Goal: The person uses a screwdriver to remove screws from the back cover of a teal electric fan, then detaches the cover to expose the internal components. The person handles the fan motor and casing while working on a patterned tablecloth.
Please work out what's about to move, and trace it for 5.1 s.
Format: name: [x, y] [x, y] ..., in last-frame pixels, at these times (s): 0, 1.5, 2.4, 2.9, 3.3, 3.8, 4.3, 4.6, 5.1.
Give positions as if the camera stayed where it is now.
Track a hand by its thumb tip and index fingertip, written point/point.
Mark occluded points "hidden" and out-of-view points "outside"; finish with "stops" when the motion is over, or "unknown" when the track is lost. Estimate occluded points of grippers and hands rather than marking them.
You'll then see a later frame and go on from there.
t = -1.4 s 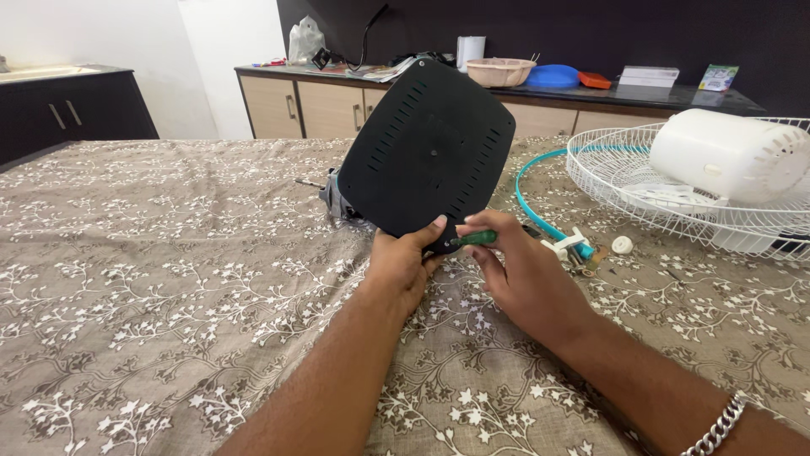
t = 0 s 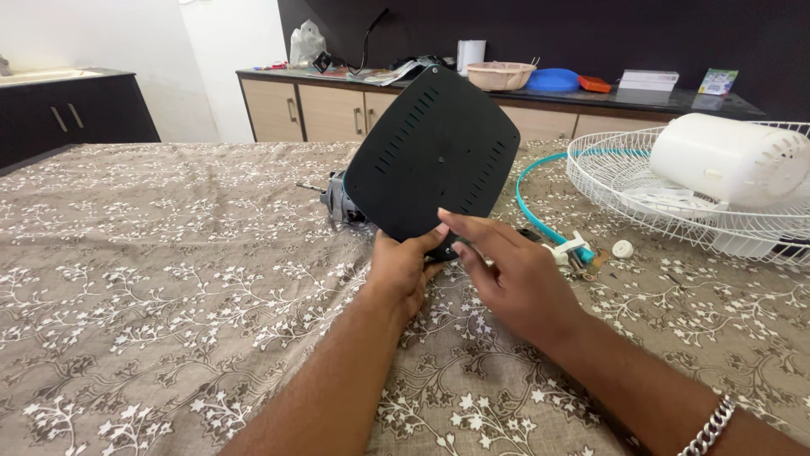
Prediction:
green-handled screwdriver: hidden [462, 245] [459, 247] [481, 241] [484, 237] stops
right hand: [463, 253]/[448, 216] [468, 261]/[459, 232] [475, 259]/[463, 239] [483, 253]/[479, 232] [490, 248]/[482, 224] [490, 251]/[479, 228] [493, 249]/[478, 227] [481, 249]/[478, 225] [474, 246]/[477, 219]

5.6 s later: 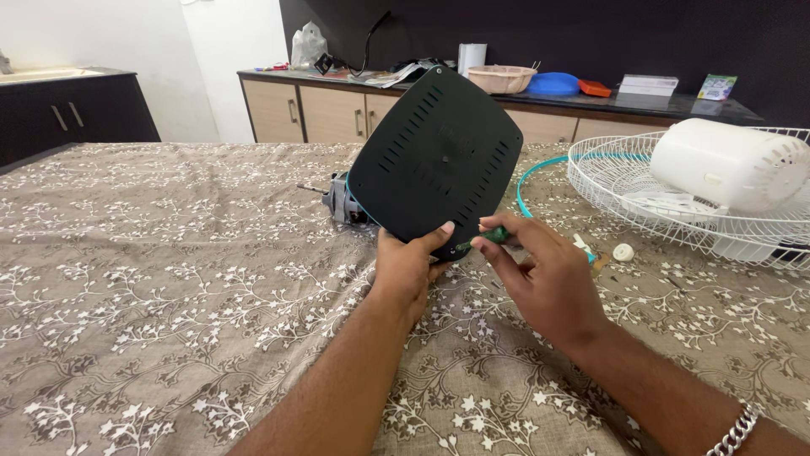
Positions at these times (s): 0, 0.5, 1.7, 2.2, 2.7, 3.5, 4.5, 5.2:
green-handled screwdriver: [491, 236] [492, 236] [485, 237] [485, 240] [485, 239] [475, 245] hidden [480, 239]
right hand: [481, 248]/[486, 221] [481, 247]/[488, 226] [471, 251]/[475, 222] [473, 254]/[477, 223] [473, 253]/[479, 230] [473, 263]/[471, 234] [474, 264]/[452, 235] [474, 253]/[470, 225]

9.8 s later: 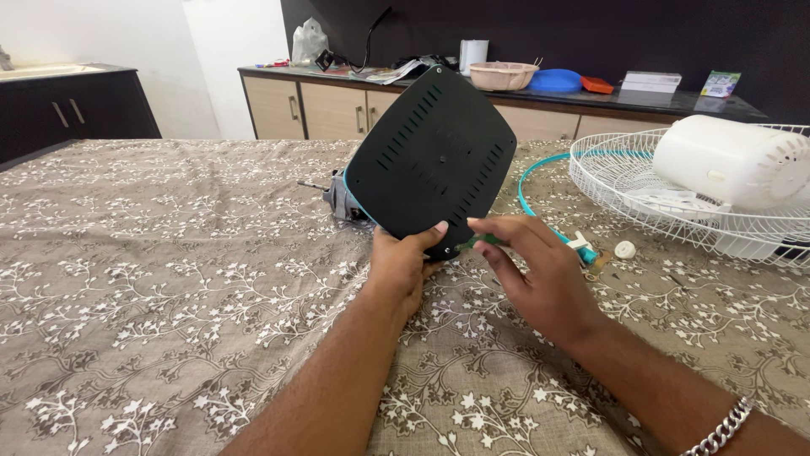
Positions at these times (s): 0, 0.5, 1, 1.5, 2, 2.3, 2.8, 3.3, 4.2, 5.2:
teal fan body with black base cover: [435, 160] [435, 161] [441, 161] [460, 167] [464, 174] [462, 174] [465, 177] [465, 177] [449, 172] [392, 166]
green-handled screwdriver: [482, 238] [482, 235] [482, 294] [468, 300] [468, 300] [468, 300] [468, 300] [468, 300] [468, 300] [510, 234]
small silver screw: [439, 70] [440, 71] [448, 71] [485, 85] [494, 95] [497, 99] [501, 101] [502, 103] [487, 92] [452, 93]
left hand: [441, 225]/[410, 210] [442, 226]/[412, 210] [443, 223]/[412, 209] [452, 225]/[422, 209] [454, 228]/[426, 212] [454, 228]/[425, 212] [456, 230]/[426, 212] [456, 230]/[424, 210] [419, 199]/[404, 194] [326, 179]/[315, 201]
right hand: [482, 253]/[475, 225] [483, 250]/[475, 216] [473, 259]/[467, 248] [458, 259]/[476, 268] [461, 262]/[471, 267] [459, 271]/[464, 259] [460, 260]/[473, 273] [459, 275]/[465, 259] [502, 269]/[506, 270] [513, 217]/[497, 233]

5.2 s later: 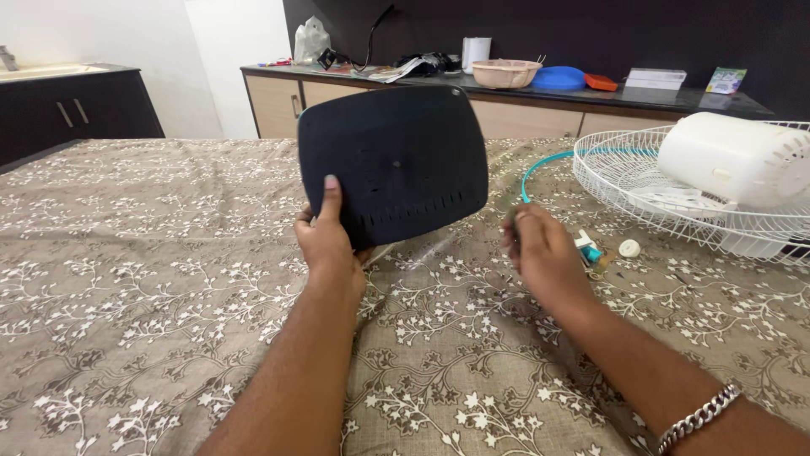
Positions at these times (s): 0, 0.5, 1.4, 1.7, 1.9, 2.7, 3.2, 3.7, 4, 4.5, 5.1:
teal fan body with black base cover: [395, 165] [424, 168] [458, 177] [463, 142] [456, 136] [424, 136] [416, 136] [397, 139] [418, 141] [419, 143] [411, 145]
green-handled screwdriver: [515, 232] [533, 221] [546, 216] [539, 218] [516, 223] [498, 212] [530, 209] [522, 215] [521, 218] [515, 228] [512, 229]
small silver screw: [456, 91] [517, 170] [493, 219] [485, 235] [457, 234] [471, 222] [477, 216] [460, 215] [466, 224] stops
left hand: [329, 178]/[317, 200] [375, 184]/[332, 183] [434, 215]/[392, 210] [410, 200]/[373, 193] [434, 204]/[411, 195] [440, 206]/[433, 205] [454, 210]/[436, 200] [438, 208]/[408, 202] [447, 216]/[407, 203] [446, 215]/[424, 205] [445, 214]/[423, 208]
right hand: [517, 215]/[500, 231] [500, 229]/[518, 231] [506, 230]/[532, 229] [499, 224]/[521, 226] [480, 232]/[498, 231] [489, 221]/[492, 215] [528, 207]/[523, 204] [504, 218]/[517, 210] [499, 218]/[519, 222] [489, 229]/[510, 229] [486, 230]/[509, 232]

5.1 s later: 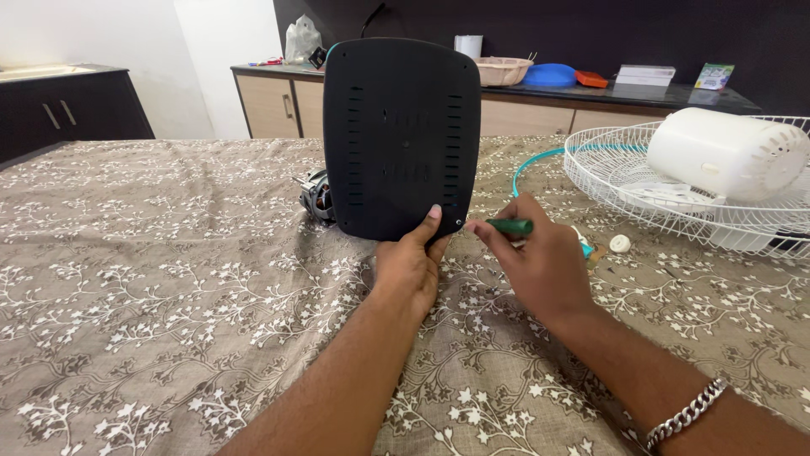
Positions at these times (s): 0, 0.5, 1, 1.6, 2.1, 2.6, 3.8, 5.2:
green-handled screwdriver: [502, 225] [502, 233] [503, 252] [505, 240] [497, 234] [500, 224] [484, 221] [486, 221]
right hand: [478, 227]/[502, 229] [499, 206]/[479, 237] [479, 238]/[474, 261] [471, 243]/[489, 239] [474, 240]/[488, 212] [484, 231]/[493, 202] [483, 234]/[474, 212] [489, 230]/[480, 210]

